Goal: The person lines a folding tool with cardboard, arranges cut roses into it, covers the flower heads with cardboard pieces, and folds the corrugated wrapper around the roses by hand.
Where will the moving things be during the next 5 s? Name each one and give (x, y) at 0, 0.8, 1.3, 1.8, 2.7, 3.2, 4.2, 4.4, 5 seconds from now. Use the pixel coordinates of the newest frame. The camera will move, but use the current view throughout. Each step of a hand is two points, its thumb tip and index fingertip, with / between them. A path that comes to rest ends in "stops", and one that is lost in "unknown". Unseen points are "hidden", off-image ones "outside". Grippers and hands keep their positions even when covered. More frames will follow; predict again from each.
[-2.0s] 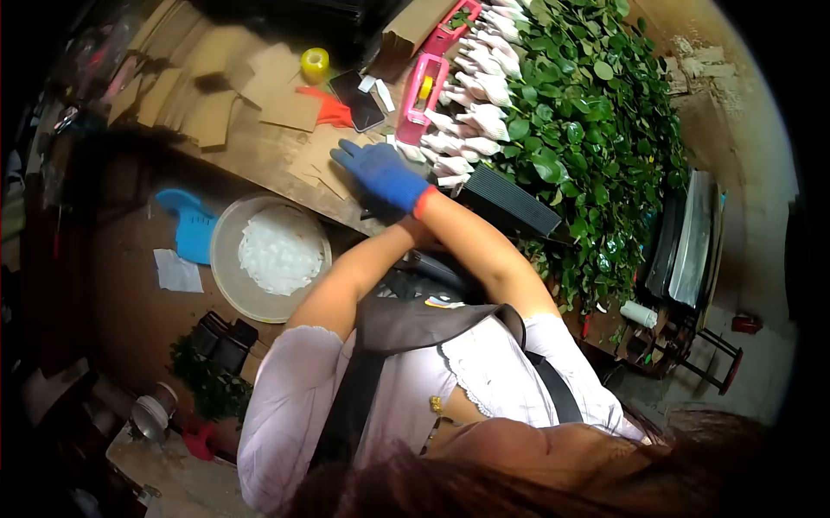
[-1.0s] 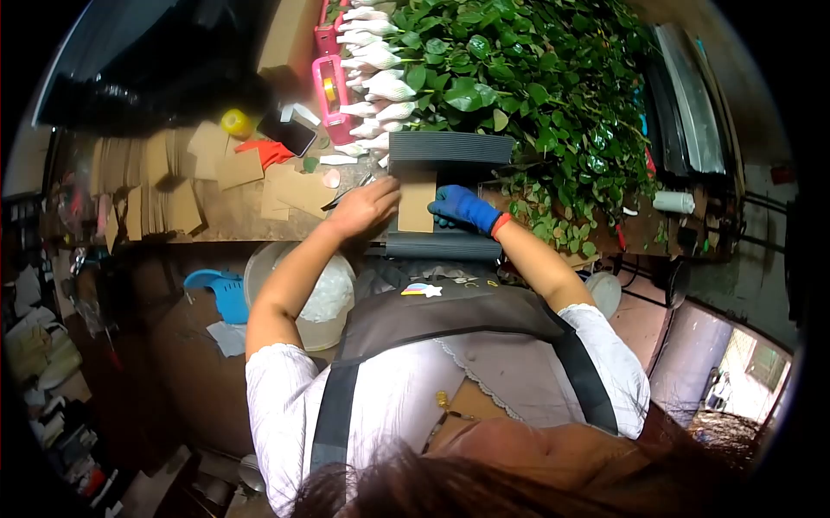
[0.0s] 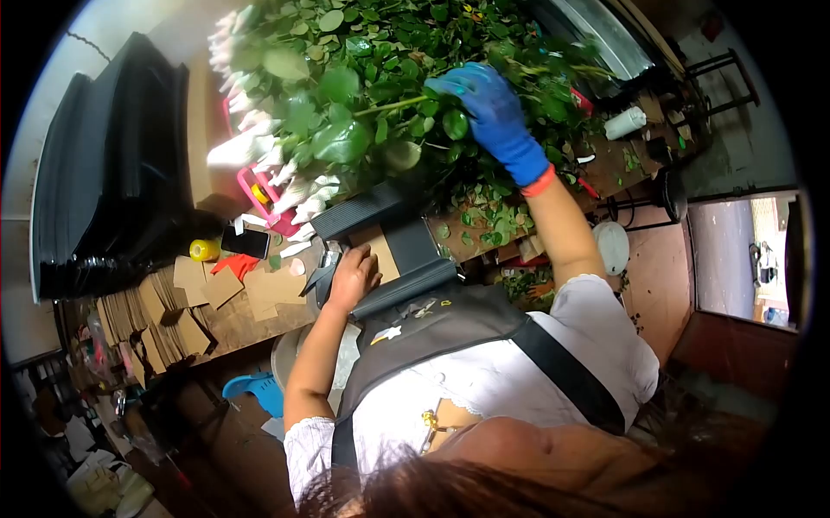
long-stemmed pink rose: (357, 114) (428, 232) hidden hidden hidden hidden hidden hidden hidden
long-stemmed pink rose: hidden (340, 105) (447, 236) (435, 239) (453, 232) hidden hidden hidden hidden
long-stemmed rose with white net sleeve: hidden hidden hidden hidden hidden (408, 131) (404, 107) (395, 112) (395, 112)
long-stemmed pink rose: hidden hidden hidden hidden hidden hidden hidden (407, 60) (402, 170)
white foam net sleeve: (236, 150) (369, 288) hidden hidden hidden hidden hidden hidden hidden
left hand: (375, 273)/(374, 256) (365, 267)/(368, 253) (368, 249)/(367, 248) (386, 283)/(375, 260) (386, 274)/(379, 255) (374, 270)/(376, 258) (376, 270)/(379, 258) (377, 270)/(379, 259) (371, 264)/(374, 258)
right hand: (465, 96)/(437, 81) (429, 114)/(415, 91) (500, 226)/(491, 216) (438, 156)/(421, 141) (485, 212)/(480, 203) (454, 123)/(436, 107) (446, 101)/(440, 79) (435, 64)/(433, 47) (470, 156)/(454, 141)

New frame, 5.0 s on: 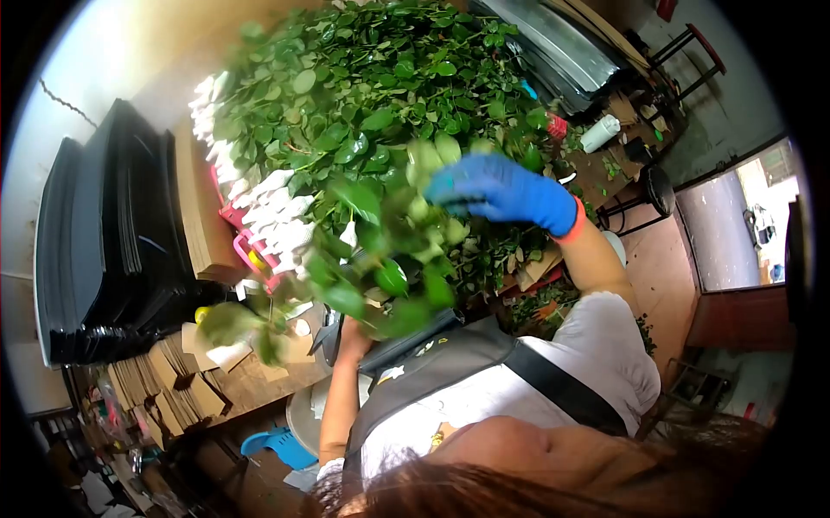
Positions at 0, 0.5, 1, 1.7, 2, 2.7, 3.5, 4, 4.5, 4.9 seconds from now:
long-stemmed pink rose: (389, 233) (452, 256) hidden hidden hidden hidden hidden hidden hidden hidden
long-stemmed pink rose: hidden hidden (357, 103) (441, 238) (439, 259) hidden hidden hidden hidden hidden
long-stemmed pink rose: hidden hidden hidden hidden hidden (358, 121) (428, 242) (432, 246) hidden hidden
white foam net sleeve: hidden hidden hidden hidden hidden (246, 195) (356, 296) (355, 293) (349, 299) (335, 308)
left hand: (374, 317)/(376, 311) (380, 315)/(371, 298) (375, 307)/(370, 301) (373, 305)/(361, 295) (373, 304)/(354, 293) (373, 306)/(358, 293) (374, 305)/(365, 297) (354, 298)/(349, 300) (351, 298)/(348, 299) (321, 316)/(331, 321)
right hand: (451, 209)/(434, 198) (477, 224)/(471, 216) (375, 77)/(365, 64) (475, 214)/(459, 212) (460, 239)/(458, 239) (406, 104)/(393, 86) (440, 252)/(428, 236) (384, 284)/(386, 273) (382, 284)/(385, 273) (383, 286)/(391, 276)

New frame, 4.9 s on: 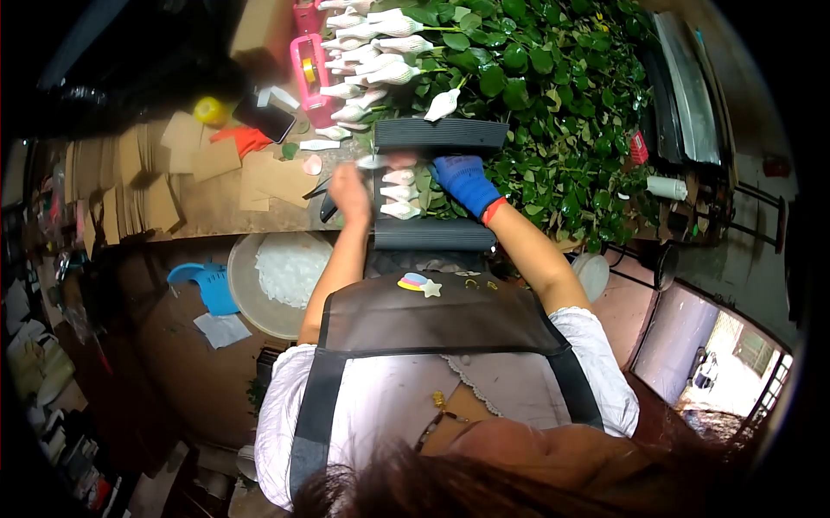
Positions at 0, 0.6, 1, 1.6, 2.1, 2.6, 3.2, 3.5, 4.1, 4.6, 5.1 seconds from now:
white foam net sleeve: (398, 176) (405, 176) (342, 187) hidden hidden hidden hidden hidden hidden hidden hidden
white foam net sleeve: (398, 192) (398, 192) (398, 192) (334, 207) hidden hidden hidden hidden hidden hidden hidden
white foam net sleeve: (399, 208) (399, 208) (399, 208) (399, 208) (399, 207) (300, 257) hidden hidden hidden hidden hidden
left hand: (349, 162)/(356, 174) (395, 173)/(387, 176) (358, 176)/(350, 188) (348, 197)/(343, 204) (395, 208)/(382, 213) (310, 251)/(306, 259) (377, 198)/(369, 186) (376, 209)/(383, 206) (405, 212)/(414, 184) (412, 202)/(410, 189) (414, 198)/(411, 185)
right hand: (427, 168)/(438, 165) (426, 177)/(437, 170) (430, 190)/(437, 173) (428, 193)/(432, 171) (429, 204)/(431, 203) (417, 211)/(419, 207) (423, 208)/(429, 207) (430, 211)/(432, 205) (439, 220)/(433, 210) (437, 209)/(443, 200) (438, 210)/(443, 202)

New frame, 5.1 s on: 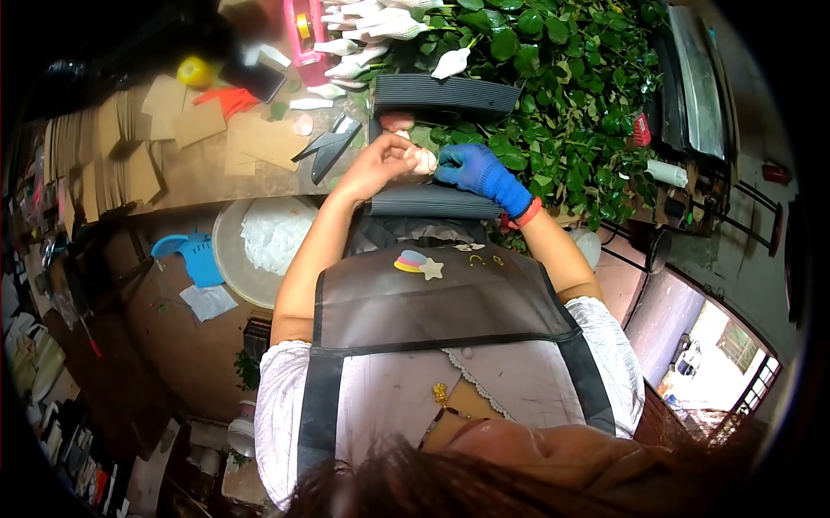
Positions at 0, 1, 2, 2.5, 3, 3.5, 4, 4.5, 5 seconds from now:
left hand: (415, 161)/(411, 147) (416, 161)/(413, 161) (340, 130)/(346, 129) (387, 166)/(365, 131) (400, 180)/(384, 131) (405, 162)/(388, 131) (406, 150)/(390, 136) (407, 149)/(380, 115) (406, 136)/(384, 116)
right hand: (439, 174)/(444, 167) (436, 174)/(443, 165) (434, 180)/(435, 169) (419, 171)/(422, 170) (415, 158)/(419, 155) (423, 143)/(423, 141) (424, 135)/(427, 127) (430, 135)/(423, 128) (424, 133)/(432, 128)

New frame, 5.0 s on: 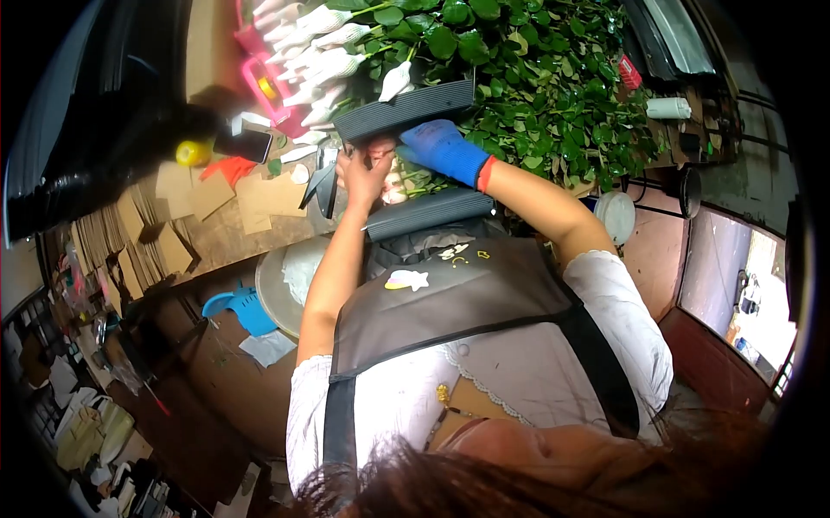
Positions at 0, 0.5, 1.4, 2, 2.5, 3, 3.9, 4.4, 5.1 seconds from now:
brown cardboard piece: (279, 196) (279, 196) (279, 196) (279, 196) (279, 196) (279, 196) (279, 196) (279, 196) (262, 203)
black corrugated wrapper sheet: hidden hidden hidden hidden hidden (44, 196) (408, 98) (408, 99) (404, 108)
left hand: (392, 157)/(368, 145) (393, 163)/(373, 150) (370, 162)/(355, 155) (338, 191)/(336, 186) (174, 121)/(159, 121) (80, 116)/(68, 115) (377, 179)/(355, 195) (412, 185)/(406, 149) (409, 175)/(411, 144)
right hand: (403, 151)/(411, 143) (387, 155)/(388, 148) (400, 158)/(396, 147) (406, 195)/(412, 179) (389, 198)/(390, 187) (384, 180)/(371, 151) (432, 187)/(422, 175) (413, 183)/(400, 167) (278, 210)/(256, 182)

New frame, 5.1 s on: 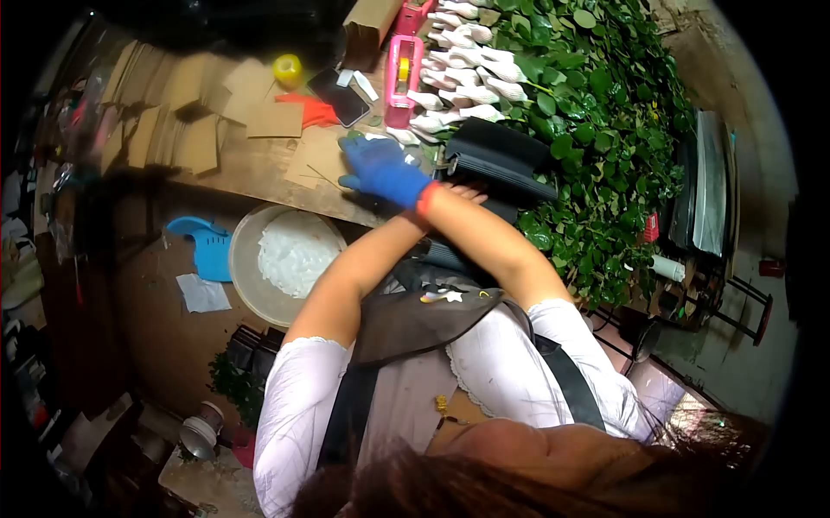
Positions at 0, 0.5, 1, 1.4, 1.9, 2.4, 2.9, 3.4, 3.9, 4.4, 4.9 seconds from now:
brown cardboard piece: (333, 162) (371, 175) (463, 214) (483, 221) (515, 221) (541, 225) stops
black corrugated wrapper sheet: (493, 166) (498, 163) (495, 172) (510, 175) stops
long-stemmed rose with white net sleeve: hidden hidden (584, 117) (584, 117) (594, 131) (549, 259) (589, 282) stops
long-stemmed rose with white net sleeve: hidden hidden hidden hidden hidden hidden (612, 137) (656, 117) (563, 241) (576, 252) (576, 252)
long-stemmed rose with white net sleeve: hidden hidden hidden hidden hidden hidden hidden hidden (568, 141) (574, 147) (661, 175)
left hand: (468, 220)/(484, 197) (472, 222)/(482, 199) (452, 220)/(465, 199) (457, 225)/(456, 221) (461, 225)/(461, 221) (450, 236)/(473, 192) (451, 240)/(477, 222) (457, 239)/(469, 229) (461, 239)/(475, 212) (464, 224)/(470, 220) (464, 225)/(469, 220)
right hand: (348, 179)/(344, 140) (402, 179)/(399, 161) (473, 204)/(479, 213) (478, 205)/(488, 207) (622, 150)/(628, 136) (568, 269)/(562, 257) (618, 155)/(625, 144) (672, 168)/(680, 151) (573, 261)/(570, 248) (607, 197)/(611, 185) (671, 229)/(676, 221)

